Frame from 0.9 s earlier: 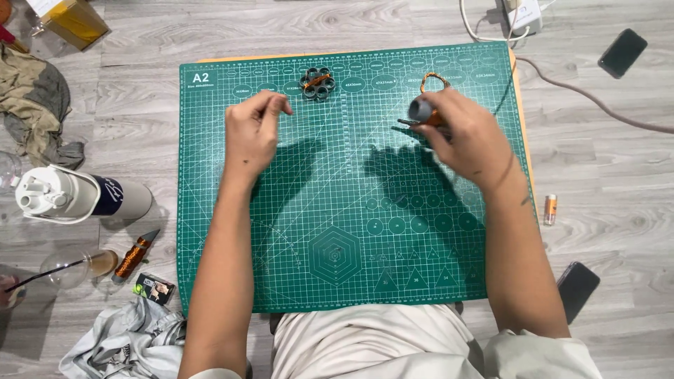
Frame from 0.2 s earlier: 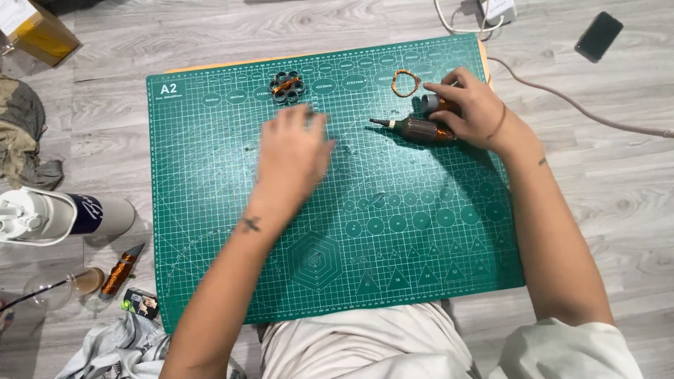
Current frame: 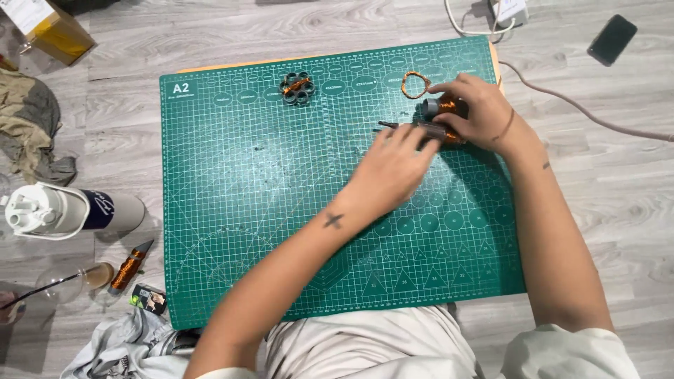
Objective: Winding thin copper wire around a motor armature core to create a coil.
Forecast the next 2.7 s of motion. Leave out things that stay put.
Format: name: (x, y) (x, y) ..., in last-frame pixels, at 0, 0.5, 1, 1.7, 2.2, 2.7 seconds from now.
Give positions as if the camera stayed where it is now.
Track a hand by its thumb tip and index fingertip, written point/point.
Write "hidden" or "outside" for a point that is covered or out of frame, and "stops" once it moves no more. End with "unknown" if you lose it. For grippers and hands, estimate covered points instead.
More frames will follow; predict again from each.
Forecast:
motor armature with shaft and copper windings: (427, 132) (414, 163) (338, 206) (329, 240) stops
gray cylindrical spool with copper wire: (441, 107) (428, 120) (414, 126) (417, 122) (426, 117) (429, 117)
left hand: (420, 164)/(433, 146) (407, 155)/(409, 155) (341, 188)/(335, 165) (293, 160)/(302, 147) (174, 166)/(175, 171) (106, 188)/(113, 185)
right hand: (437, 118)/(434, 90) (424, 128)/(422, 110) (411, 138)/(408, 117) (415, 130)/(412, 113) (424, 127)/(421, 110) (431, 130)/(425, 107)

